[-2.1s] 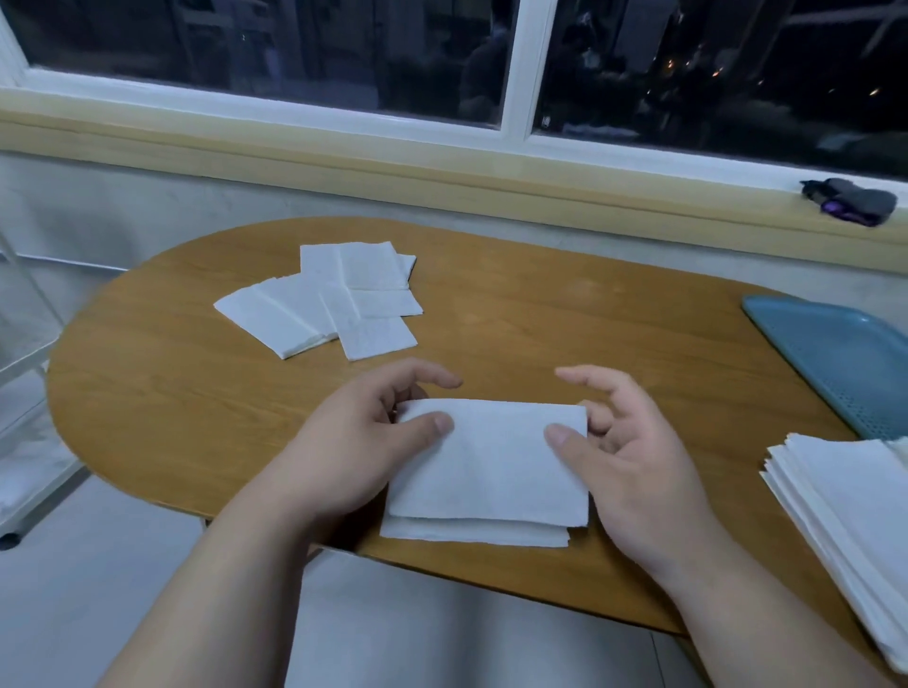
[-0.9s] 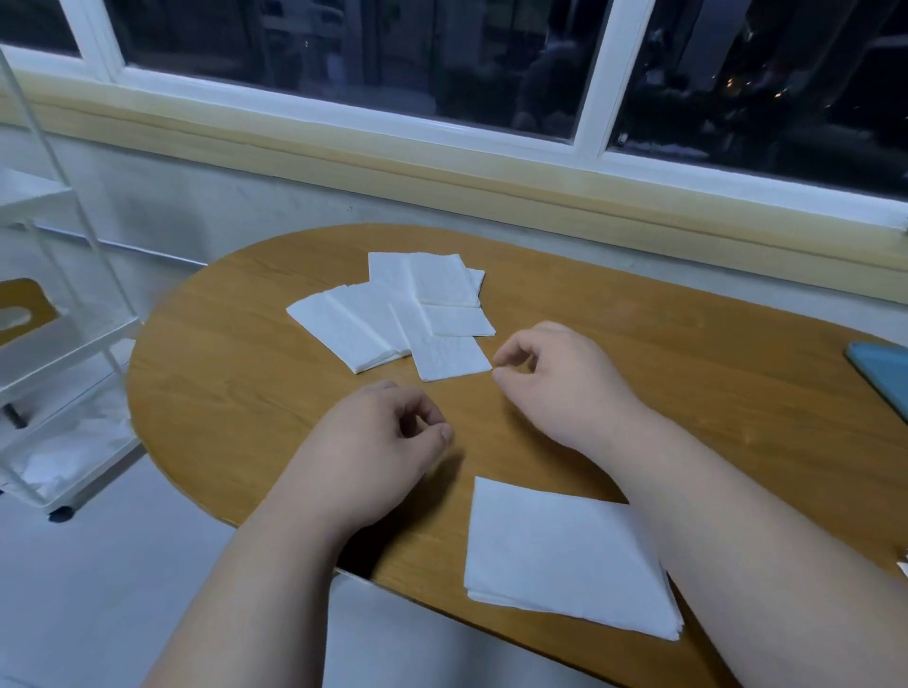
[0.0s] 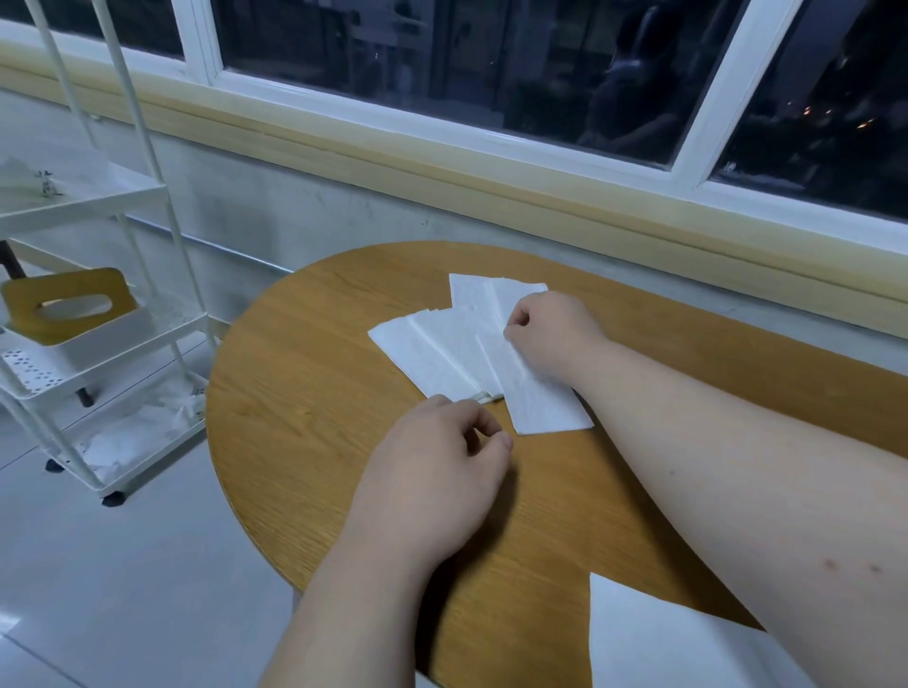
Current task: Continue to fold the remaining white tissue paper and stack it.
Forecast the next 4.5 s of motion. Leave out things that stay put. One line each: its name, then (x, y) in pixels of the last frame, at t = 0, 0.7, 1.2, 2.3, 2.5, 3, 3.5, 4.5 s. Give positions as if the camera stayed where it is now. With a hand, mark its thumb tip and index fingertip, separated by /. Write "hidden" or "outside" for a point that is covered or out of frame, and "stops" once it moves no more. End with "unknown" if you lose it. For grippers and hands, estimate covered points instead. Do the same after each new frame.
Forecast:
white folded tissue: (511, 298) (520, 317) (550, 380) outside outside (707, 683) stops
white folded tissue: hidden hidden hidden (542, 317) (542, 317) (542, 317) (534, 315) outside
left hand: (508, 428)/(505, 445) (514, 428)/(510, 446) (538, 443)/(531, 408) (649, 631)/(672, 580) (650, 630)/(661, 563) (558, 451)/(550, 436) (546, 433)/(541, 420) outside
right hand: (523, 326)/(516, 340) (523, 296)/(528, 309) (592, 407)/(593, 420) (805, 644)/(781, 590) (770, 595)/(747, 543) (593, 352)/(594, 367) (588, 339)/(584, 342) outside

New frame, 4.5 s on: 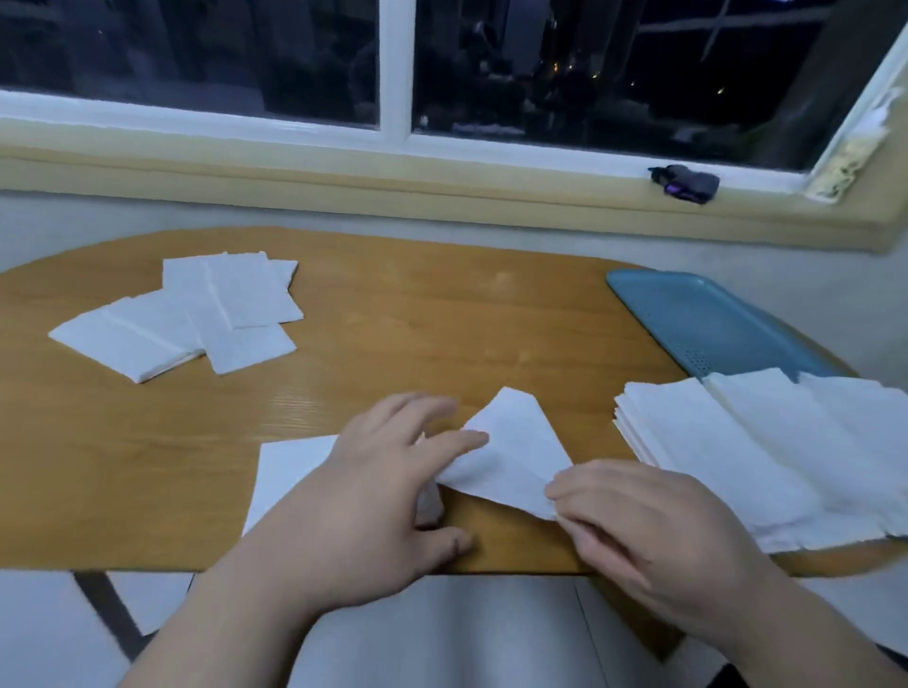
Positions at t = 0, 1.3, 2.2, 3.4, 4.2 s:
white folded tissue: (508, 454) (557, 416) (535, 491) (524, 539) (345, 477)
left hand: (478, 540)/(496, 438) (483, 445)/(512, 431) (467, 491)/(477, 450) (457, 498)/(462, 501) (273, 458)/(291, 455)
right hand: (562, 505)/(554, 503) (629, 451)/(623, 458) (598, 489)/(598, 431) (573, 510)/(568, 490) (418, 439)/(392, 441)

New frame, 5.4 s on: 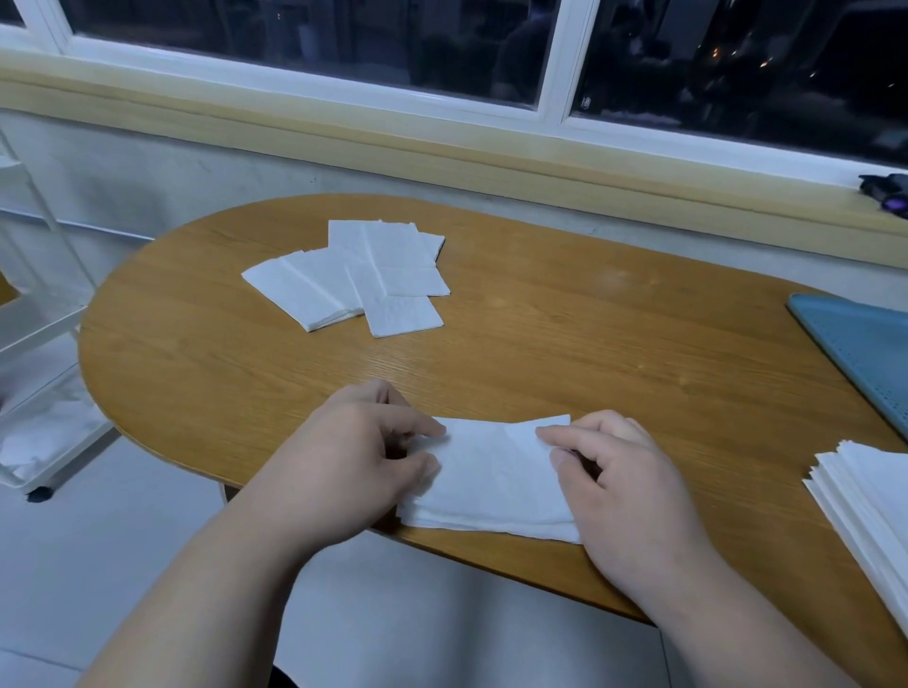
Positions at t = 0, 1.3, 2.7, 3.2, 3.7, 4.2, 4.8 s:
white folded tissue: (399, 258) (392, 258) (494, 250) (690, 515) (743, 578) (767, 632) (786, 663)
left hand: (436, 456)/(450, 437) (357, 328)/(364, 318) (429, 326)/(436, 306) (674, 561)/(690, 404) (675, 590)/(721, 553) outside/(749, 656) (732, 657)/(736, 622)
right hand: (561, 446)/(532, 428) (430, 259)/(415, 257) (563, 214)/(549, 222) (821, 606)/(782, 575) outside/(840, 670) outside outside

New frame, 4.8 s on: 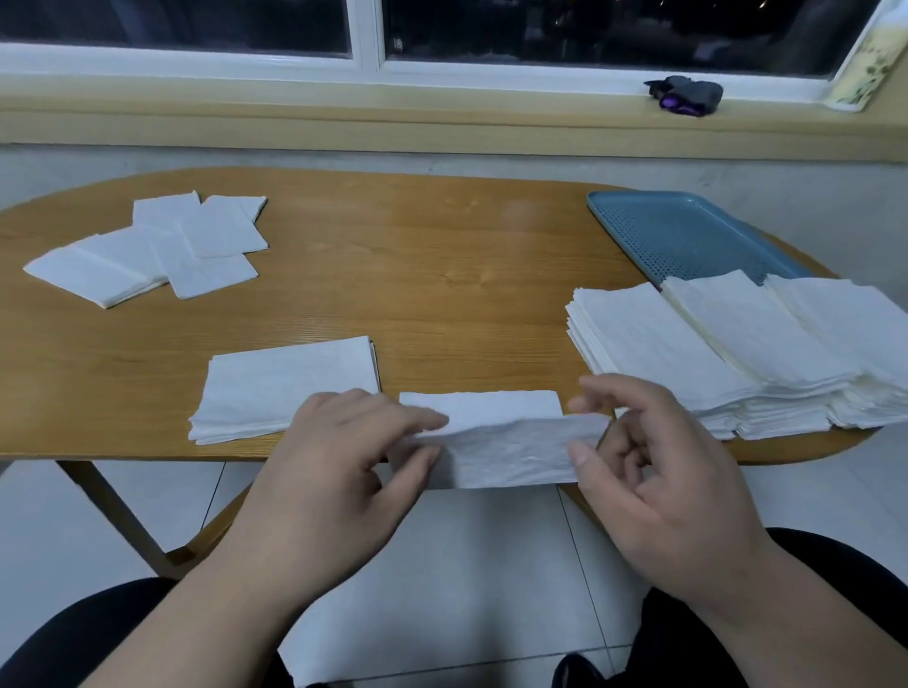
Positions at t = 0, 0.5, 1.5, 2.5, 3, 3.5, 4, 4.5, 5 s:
white folded tissue: (490, 447) (484, 438) (289, 386) (289, 385) (276, 383) (264, 380) stops
white folded tissue: (221, 233) (221, 233) (221, 233) (221, 233) (221, 233) (221, 233) (225, 233) (248, 149) (441, 341)
left hand: (434, 449)/(444, 427) (450, 455)/(450, 411) (218, 368)/(183, 270) (225, 375)/(235, 367) (200, 370)/(210, 354) (156, 304)/(166, 297) (148, 292)/(160, 287) (189, 278)/(204, 271) (391, 415)/(401, 346)
right hand: (577, 450)/(578, 393) (521, 497)/(515, 442) (364, 332)/(342, 305) (355, 367)/(336, 358) (341, 332)/(321, 336) (261, 247)/(259, 256) (279, 236)/(283, 241) (304, 122)/(305, 135) (506, 398)/(515, 411)

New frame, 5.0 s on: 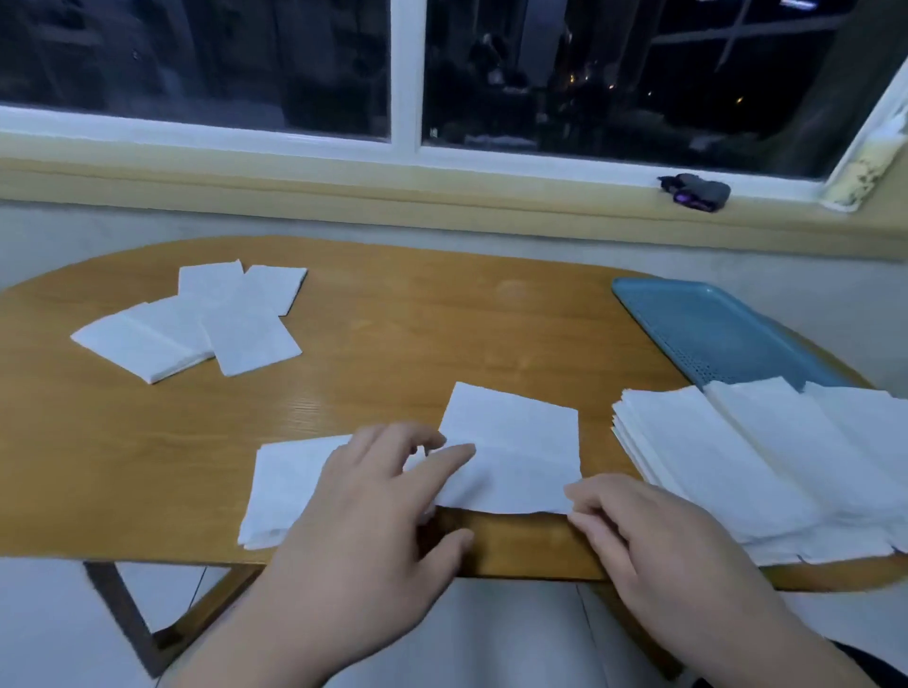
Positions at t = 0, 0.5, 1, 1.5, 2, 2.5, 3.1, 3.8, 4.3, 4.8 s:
white folded tissue: (511, 454) (576, 526) (585, 546) (558, 516) (571, 545) (405, 524) (332, 476) (332, 484) hidden hidden
small stack of folded white tissues: (294, 491) (294, 491) (294, 491) (294, 491) (294, 491) (294, 491) (294, 491) (333, 493) (380, 508) (486, 581)
left hand: (467, 539)/(472, 458) (489, 582)/(508, 580) (513, 599)/(518, 598) (489, 495)/(488, 452) (517, 582)/(527, 575) (345, 480)/(347, 413) (268, 476)/(281, 474) (280, 500)/(286, 494) (314, 500)/(329, 498) (460, 613)/(458, 516)
right hand: (574, 516)/(585, 532) (631, 643)/(648, 593) (670, 608)/(671, 619) (585, 572)/(576, 534) (622, 569)/(600, 567) (467, 475)/(459, 438) (390, 434)/(374, 442) (364, 448)/(353, 414) (430, 484)/(432, 464) (512, 571)/(524, 552)

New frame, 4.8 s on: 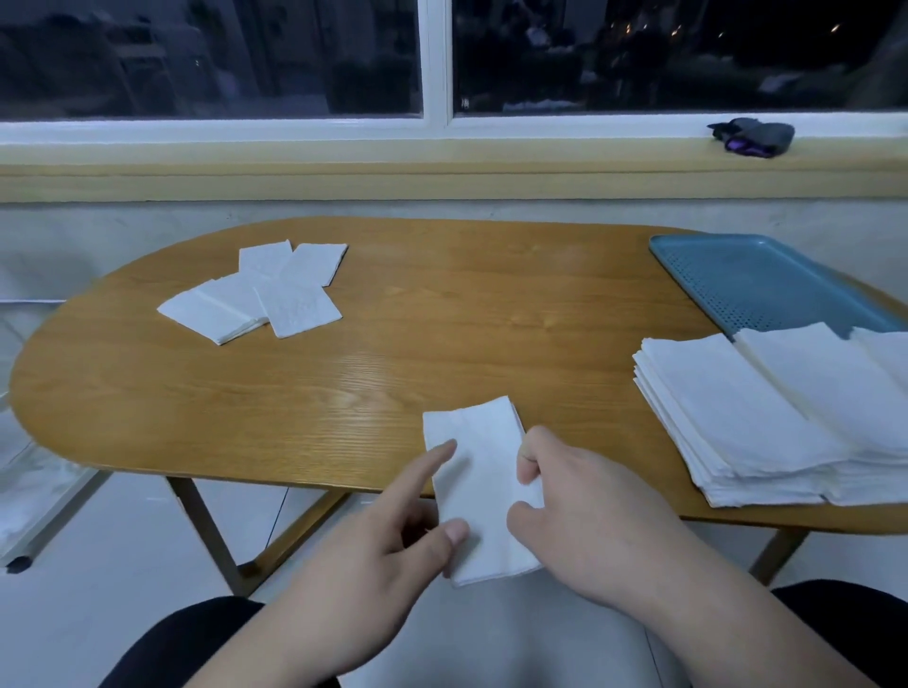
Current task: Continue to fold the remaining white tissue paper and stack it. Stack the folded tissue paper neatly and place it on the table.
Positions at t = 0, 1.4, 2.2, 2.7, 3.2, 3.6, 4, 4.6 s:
small stack of folded white tissues: (485, 489) (707, 397) (734, 398) stops
white folded tissue: (297, 304) (297, 304) (297, 304) (297, 304) (295, 305) (306, 304) (362, 333) (453, 424)
left hand: (464, 517)/(464, 439) (694, 399)/(699, 370) (473, 372)/(483, 369) (276, 335)/(285, 334) (265, 329)/(271, 329) (272, 329)/(279, 329) (320, 341)/(326, 336) (422, 439)/(440, 427)
right hand: (514, 488)/(525, 472) (795, 374)/(723, 338) (514, 357)/(499, 347) (343, 325)/(335, 323) (336, 305)/(340, 320) (351, 295)/(349, 307) (409, 319)/(409, 330) (519, 402)/(511, 407)

